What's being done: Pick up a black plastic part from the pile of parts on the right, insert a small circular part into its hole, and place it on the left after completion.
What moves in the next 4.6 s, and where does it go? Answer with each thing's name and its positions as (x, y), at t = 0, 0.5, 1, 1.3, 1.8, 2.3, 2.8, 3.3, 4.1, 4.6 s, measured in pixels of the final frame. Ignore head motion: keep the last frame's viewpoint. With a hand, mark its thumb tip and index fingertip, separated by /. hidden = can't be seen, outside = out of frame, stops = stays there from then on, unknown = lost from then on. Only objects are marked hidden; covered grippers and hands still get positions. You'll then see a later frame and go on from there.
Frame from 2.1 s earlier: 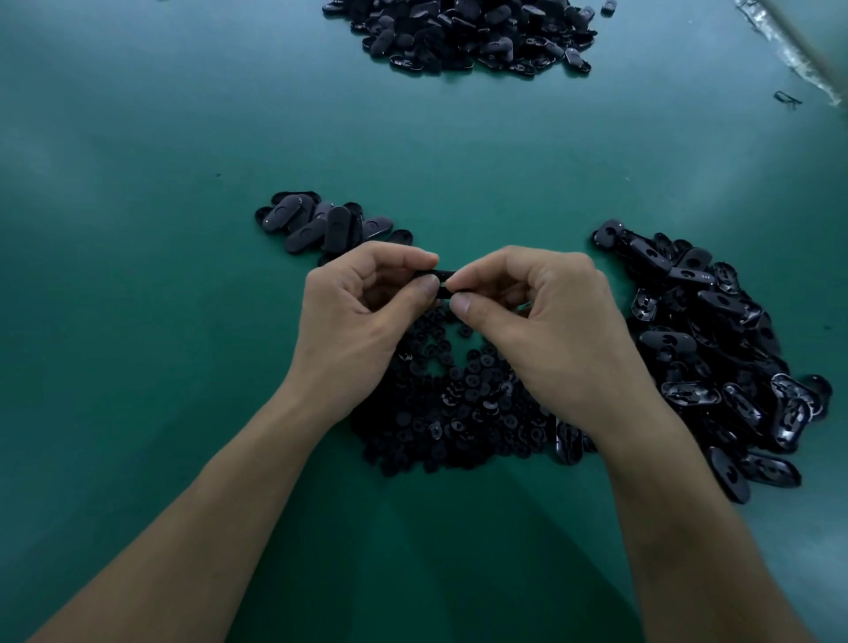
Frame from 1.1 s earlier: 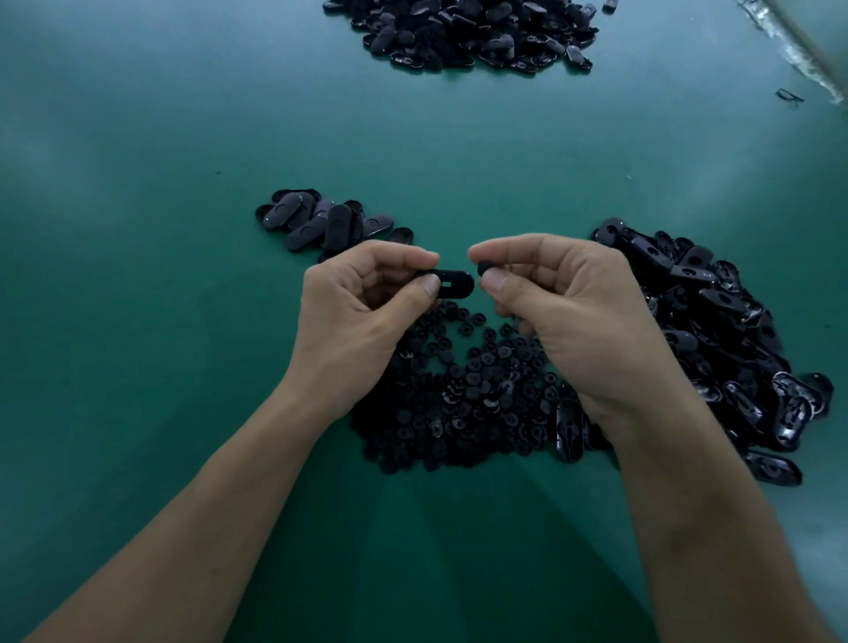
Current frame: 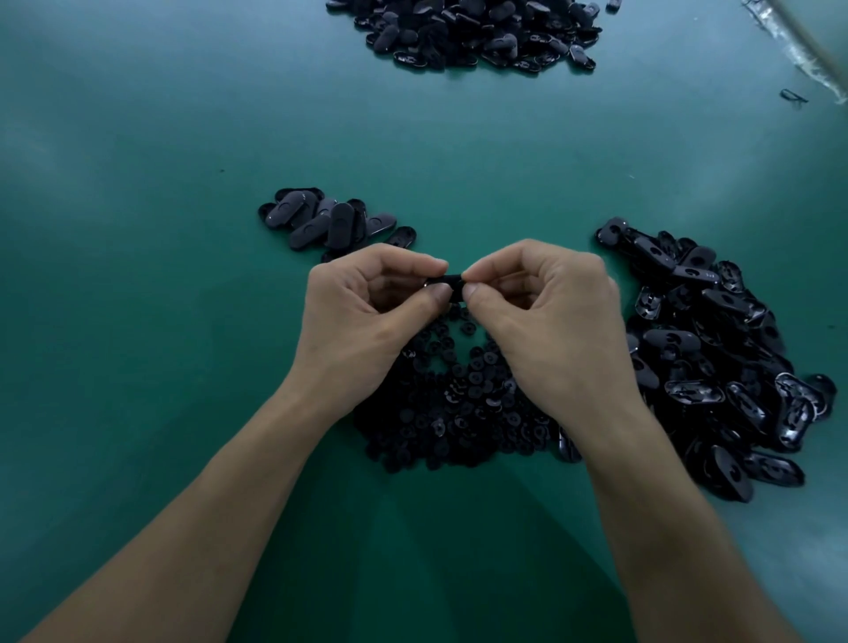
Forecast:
black oval plastic part: (447, 286) (439, 281) (446, 285) (449, 285) (444, 291) (358, 217) (350, 230) (341, 244) stops
black oval plastic part: hidden hidden hidden hidden hidden hidden hidden (497, 301) (479, 284) (469, 292)
black oval plastic part: hidden hidden hidden hidden hidden hidden hidden (492, 285) (487, 280) (472, 284)
left hand: (451, 288)/(446, 269) (444, 291)/(438, 267) (447, 294)/(435, 270) (454, 297)/(439, 272) (453, 300)/(433, 282) (369, 240)/(363, 207) (401, 256)/(360, 179) (466, 293)/(464, 271) (469, 310)/(463, 264) (462, 305)/(463, 282)
right hand: (467, 285)/(463, 285) (458, 282)/(446, 272) (458, 293)/(443, 270) (460, 297)/(455, 292) (460, 299)/(452, 286) (567, 315)/(564, 286) (575, 336)/(584, 293) (501, 281)/(508, 281) (471, 304)/(478, 265) (478, 300)/(475, 291)

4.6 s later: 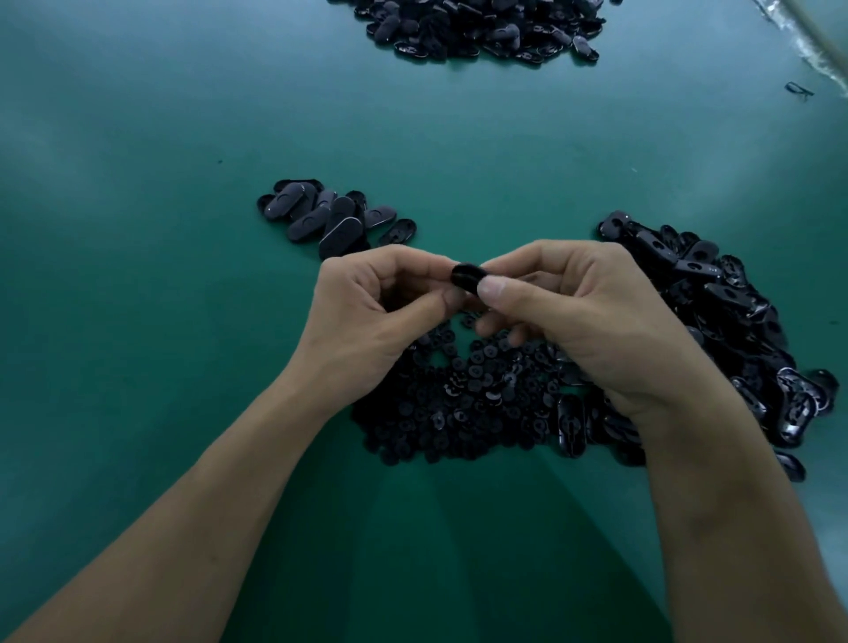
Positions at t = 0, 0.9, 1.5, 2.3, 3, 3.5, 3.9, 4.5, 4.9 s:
black oval plastic part: (469, 284) (473, 284) (461, 276) (446, 266) stops
black oval plastic part: (472, 276) (513, 267) (535, 250) hidden hidden hidden hidden hidden hidden
small black round insert: hidden hidden hidden hidden hidden (478, 328) (476, 314) (474, 290) (471, 270)
left hand: (462, 297)/(463, 274) (453, 280)/(448, 262) (441, 257)/(446, 257) (439, 271)/(445, 239) (432, 264)/(444, 239) (434, 268)/(445, 243) (436, 269)/(437, 242) (444, 275)/(438, 249) (441, 276)/(439, 250)
right hand: (477, 292)/(475, 283) (485, 281)/(508, 270) (532, 255)/(526, 233) (464, 331)/(467, 320) (478, 334)/(478, 330) (471, 319)/(482, 328) (491, 282)/(492, 282) (476, 265)/(468, 263) (466, 276)/(467, 266)

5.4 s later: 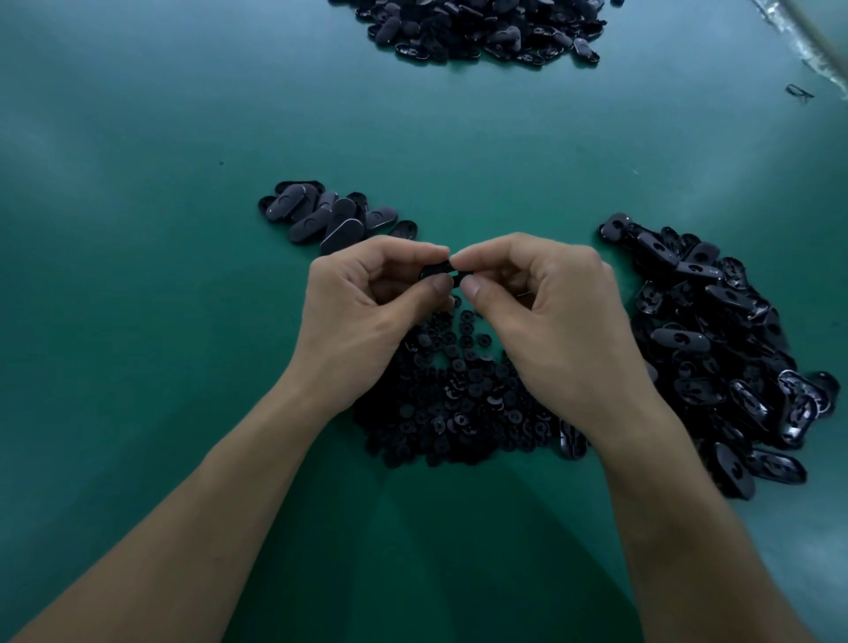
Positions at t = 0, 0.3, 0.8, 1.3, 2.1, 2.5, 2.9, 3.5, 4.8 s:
right hand: (467, 277)/(449, 257) (471, 268)/(458, 264) (473, 271)/(456, 262) (462, 278)/(451, 266) (460, 284)/(449, 278) (463, 278)/(452, 271) (464, 279)/(447, 271) (465, 276)/(449, 266) (458, 281)/(437, 267)

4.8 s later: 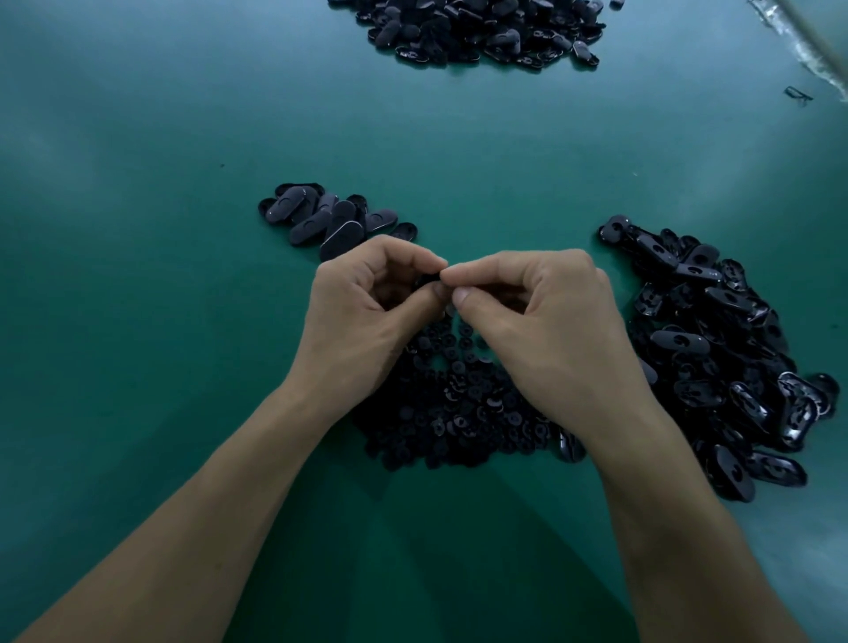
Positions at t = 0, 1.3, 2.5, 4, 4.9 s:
black oval plastic part: (431, 280) (453, 287) (346, 215) (306, 242) (306, 242)
left hand: (451, 287)/(445, 272) (461, 303)/(449, 270) (369, 234)/(340, 193) (444, 263)/(467, 266) (479, 319)/(472, 275)
right hand: (457, 283)/(436, 270) (463, 294)/(460, 281) (575, 337)/(556, 295) (453, 302)/(461, 283) (492, 256)/(486, 275)

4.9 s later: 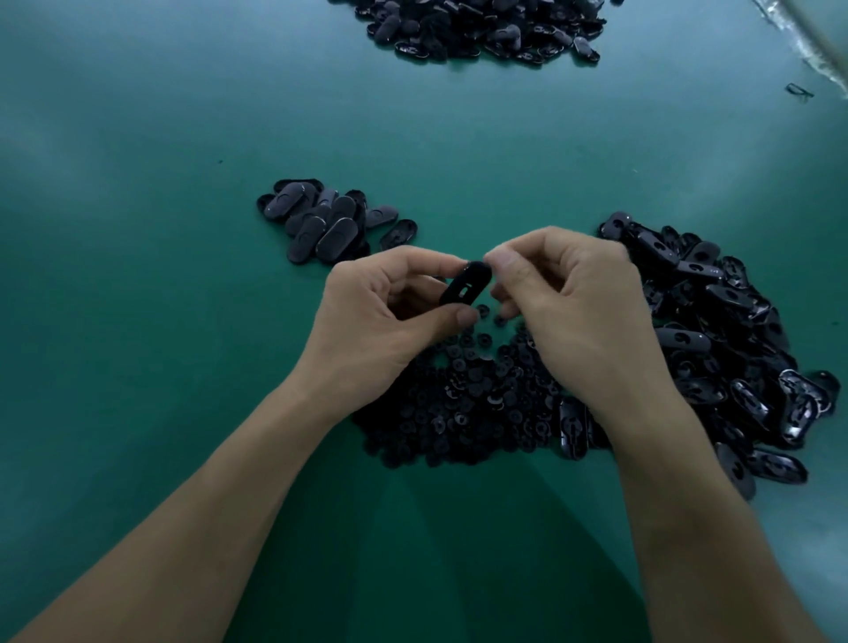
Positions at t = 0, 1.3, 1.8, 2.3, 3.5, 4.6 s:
black oval plastic part: (465, 285) (450, 266) (453, 263) (453, 270) (445, 258) (444, 271)
small black round insert: hidden (489, 306) hidden hidden (466, 265) hidden
left hand: (480, 316)/(473, 272) (464, 289)/(451, 274) (462, 282)/(459, 257) (452, 279)/(447, 251) (435, 261)/(422, 261) (444, 280)/(446, 258)
right hand: (493, 253)/(487, 272) (497, 298)/(496, 302) (492, 274)/(494, 279) (486, 254)/(476, 256) (461, 271)/(466, 264) (460, 272)/(458, 270)

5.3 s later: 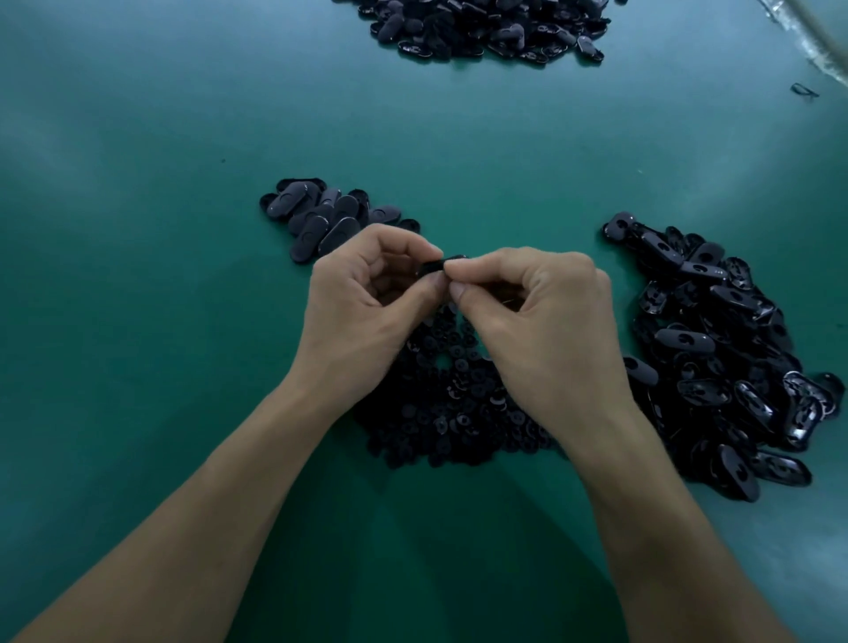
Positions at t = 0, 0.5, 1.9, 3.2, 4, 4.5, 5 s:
black oval plastic part: hidden hidden hidden hidden hidden (571, 288) (482, 274)
black oval plastic part: (441, 266) (451, 276) (456, 277) (404, 250) (380, 192) stops
left hand: (448, 277)/(439, 259) (455, 286)/(447, 259) (454, 284)/(444, 262) (425, 253)/(394, 285) (397, 244)/(375, 198) (411, 250)/(412, 239) (436, 244)/(435, 244)
right hand: (457, 278)/(444, 259) (464, 283)/(450, 264) (466, 288)/(458, 272) (464, 314)/(477, 281) (470, 300)/(470, 309) (566, 290)/(558, 263) (468, 281)/(486, 277)

